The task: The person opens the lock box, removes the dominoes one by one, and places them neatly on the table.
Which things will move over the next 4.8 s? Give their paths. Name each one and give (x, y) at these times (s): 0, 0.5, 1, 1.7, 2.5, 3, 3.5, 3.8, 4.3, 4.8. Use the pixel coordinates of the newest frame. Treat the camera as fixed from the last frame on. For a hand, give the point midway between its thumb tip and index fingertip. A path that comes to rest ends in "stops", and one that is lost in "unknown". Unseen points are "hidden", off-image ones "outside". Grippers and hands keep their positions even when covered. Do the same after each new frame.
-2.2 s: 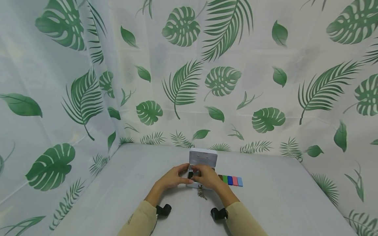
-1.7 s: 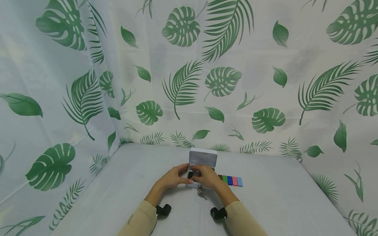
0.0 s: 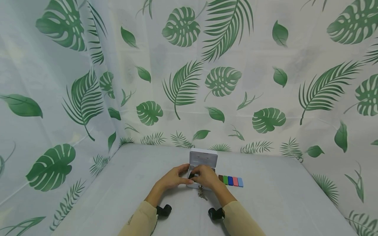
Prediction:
black domino: (192, 176) (193, 175) (193, 175) (193, 173) (194, 170) (195, 169) (198, 167) (199, 167) (201, 166) (204, 165)
right hand: (197, 177) (198, 177) (198, 177) (199, 174) (200, 171) (201, 169) (204, 168) (205, 168) (207, 167) (210, 166)

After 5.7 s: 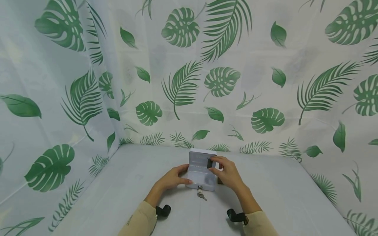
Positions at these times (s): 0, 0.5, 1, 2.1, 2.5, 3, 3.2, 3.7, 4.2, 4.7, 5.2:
black domino: (210, 163) (212, 163) (215, 165) (227, 164) (228, 165) (232, 166) (233, 166) (236, 169) (237, 171) (241, 176) (244, 178)
right hand: (216, 164) (218, 164) (221, 165) (233, 165) (234, 165) (237, 166) (239, 167) (242, 169) (244, 172) (247, 177) (250, 179)

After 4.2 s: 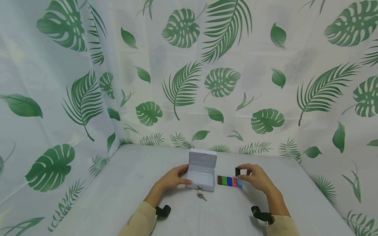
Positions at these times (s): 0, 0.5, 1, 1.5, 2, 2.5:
black domino: (237, 172) (241, 176) (244, 179) (244, 181) (244, 183) hidden
right hand: (244, 172) (247, 177) (249, 179) (250, 181) (250, 182) unknown

